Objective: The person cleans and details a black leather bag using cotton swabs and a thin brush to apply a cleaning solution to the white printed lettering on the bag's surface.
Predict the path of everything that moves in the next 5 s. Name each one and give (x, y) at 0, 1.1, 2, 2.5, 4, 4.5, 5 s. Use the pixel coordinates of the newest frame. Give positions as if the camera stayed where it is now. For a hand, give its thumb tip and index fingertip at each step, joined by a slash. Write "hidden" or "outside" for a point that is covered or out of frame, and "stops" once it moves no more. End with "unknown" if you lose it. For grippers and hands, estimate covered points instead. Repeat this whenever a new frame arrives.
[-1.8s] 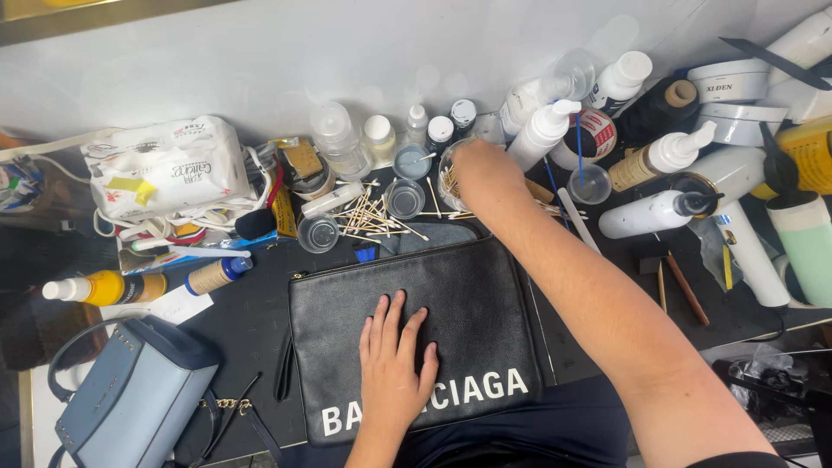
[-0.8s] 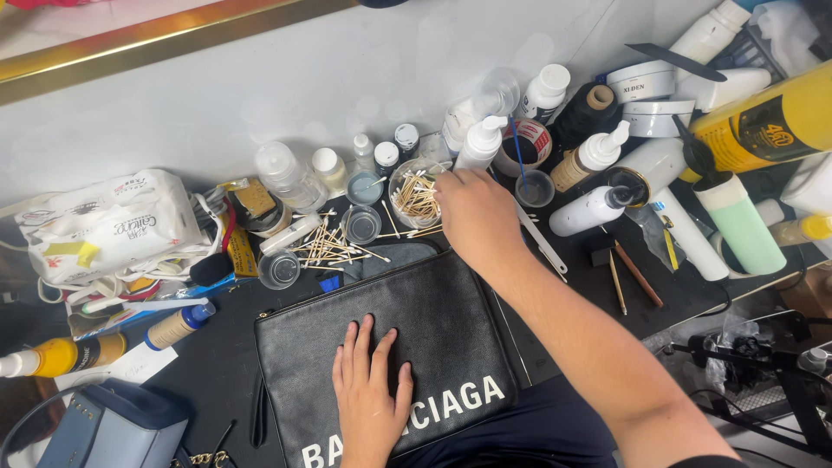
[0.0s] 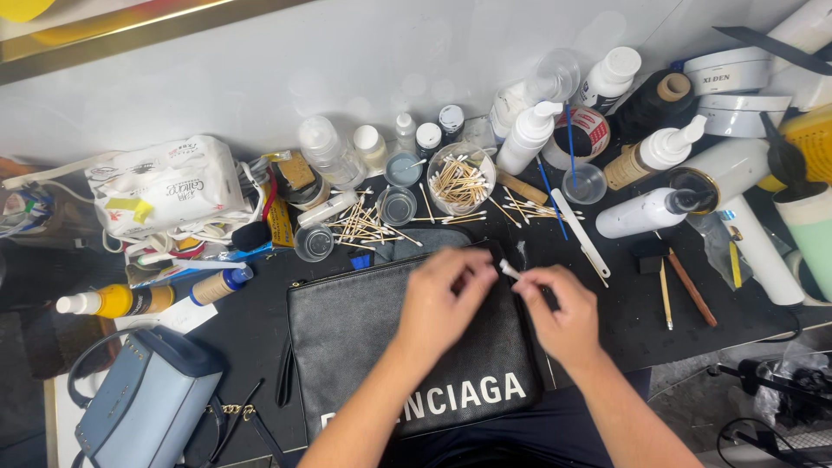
single white cotton swab: (515, 273) (515, 227) (584, 222) (551, 234) (538, 251) (547, 250) (467, 245)
bunch of wooden cotton swabs: hidden hidden (530, 228) (531, 246) (524, 247) stops
left hand: (488, 273)/(486, 258) (463, 169)/(465, 170) (527, 214)/(519, 212) (522, 230)/(510, 234) (478, 233)/(479, 219) (398, 289)/(398, 275) (285, 168)/(262, 141)
right hand: (522, 284)/(525, 277) (522, 245)/(527, 233) (578, 235)/(577, 230) (561, 240)/(553, 241) (527, 264)/(548, 268) (524, 257)/(539, 248) (461, 251)/(454, 248)

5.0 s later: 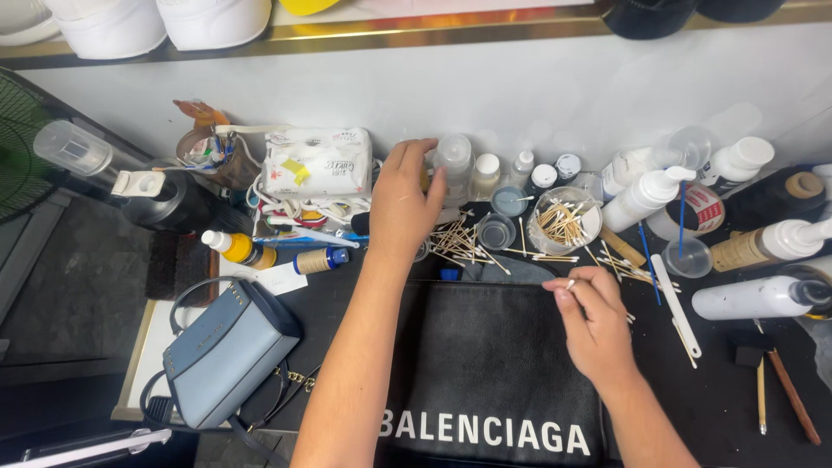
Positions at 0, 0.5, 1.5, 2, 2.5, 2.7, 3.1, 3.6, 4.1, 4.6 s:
single white cotton swab: (569, 285) (522, 263) (425, 241) (421, 247) (424, 273) (462, 308) (525, 336) (526, 343) (443, 385) (425, 392)
left hand: (440, 173)/(431, 148) (412, 437)/(479, 426) (326, 339)/(330, 336) (346, 350)/(346, 355) (336, 388)/(348, 384) outside outside outside (370, 423)/(357, 399) (398, 467)/(377, 394)
right hand: (563, 288)/(555, 284) (522, 266)/(521, 257) (429, 242)/(431, 238) (418, 249)/(423, 243) (430, 277)/(437, 273) (470, 313)/(474, 311) (535, 336)/(539, 338) (538, 342)/(542, 340) (448, 385)/(454, 376) (424, 393)/(423, 386)

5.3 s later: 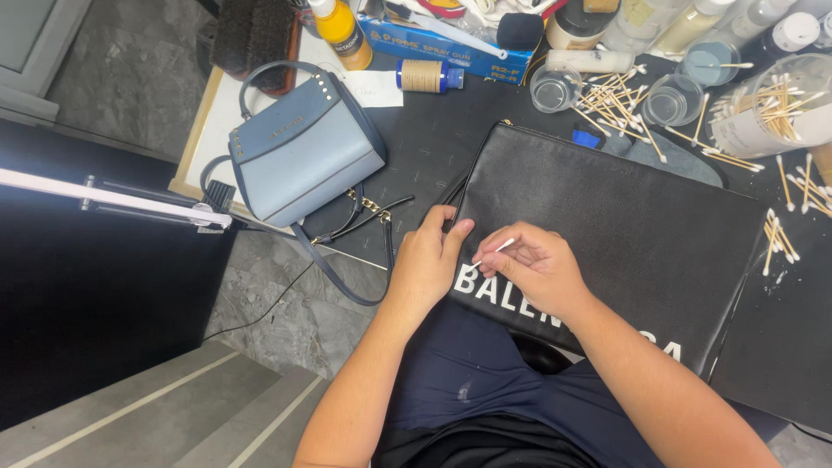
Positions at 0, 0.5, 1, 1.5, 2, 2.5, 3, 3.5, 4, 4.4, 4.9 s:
single white cotton swab: (491, 254) (492, 259) (491, 258) (485, 262) (476, 274) (482, 267) (483, 268) (474, 276) (481, 267) (709, 251) (779, 205)
left hand: (468, 220)/(455, 214) (477, 218)/(465, 214) (476, 217)/(466, 214) (475, 217)/(471, 215) (475, 217)/(471, 217) (475, 217)/(471, 216) (476, 216)/(473, 216) (474, 216)/(471, 216) (475, 215)/(469, 211) (477, 214)/(475, 207) (478, 212)/(478, 205)
right hand: (491, 259)/(490, 253) (485, 264)/(482, 257) (481, 263)/(481, 257) (476, 264)/(477, 260) (472, 270)/(474, 267) (473, 273)/(471, 268) (474, 275)/(471, 268) (480, 269)/(471, 269) (478, 267)/(472, 264) (703, 252)/(704, 244) (768, 206)/(778, 196)

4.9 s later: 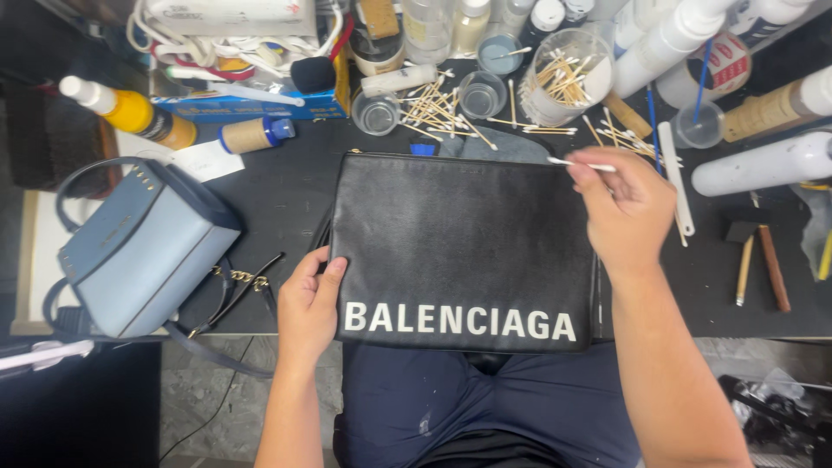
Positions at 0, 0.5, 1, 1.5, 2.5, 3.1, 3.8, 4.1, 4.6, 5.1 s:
single white cotton swab: (581, 164) (384, 118) (373, 115) (358, 292) (353, 302) (351, 313) (363, 289) (361, 301) (367, 299) (360, 306)
left hand: (341, 260)/(345, 250) (335, 265)/(336, 252) (332, 266)/(336, 254) (327, 265)/(333, 258) (328, 263)/(334, 264) (329, 264)/(335, 265) (337, 320)/(351, 326) (337, 319)/(353, 319) (348, 321)/(346, 329) (347, 321)/(336, 328)
right hand: (574, 167)/(578, 157) (378, 121)/(378, 111) (369, 123)/(369, 114) (358, 295)/(351, 292) (349, 310)/(345, 310) (348, 313)/(343, 314) (364, 296)/(344, 275) (360, 311)/(346, 290) (365, 309)/(360, 300) (356, 316)/(352, 313)

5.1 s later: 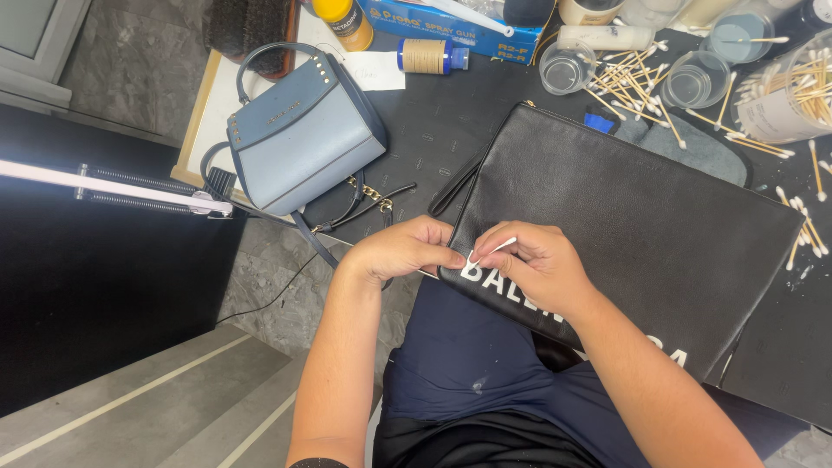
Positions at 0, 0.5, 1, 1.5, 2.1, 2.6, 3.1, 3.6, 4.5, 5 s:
left hand: (464, 262)/(449, 264) (463, 260)/(449, 264) (470, 249)/(450, 265) (469, 249)/(451, 264) (471, 245)/(450, 261) (471, 246)/(453, 262) (473, 242)/(461, 265) (478, 234)/(459, 268) (472, 225)/(454, 265) (472, 223)/(449, 263)

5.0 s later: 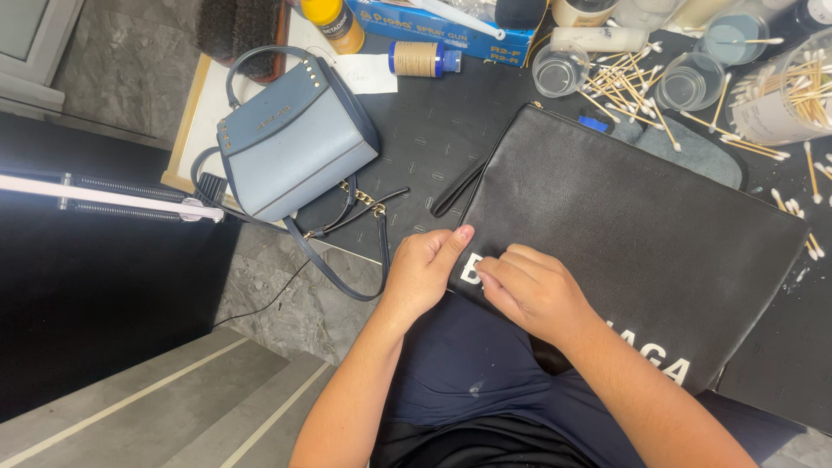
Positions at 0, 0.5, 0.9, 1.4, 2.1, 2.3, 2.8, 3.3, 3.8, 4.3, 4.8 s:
right hand: (482, 275)/(481, 265) (485, 277)/(483, 268) (490, 273)/(486, 262) (494, 268)/(491, 261) (491, 273)/(487, 265) (492, 273)/(489, 263) (493, 265)/(490, 257) stops

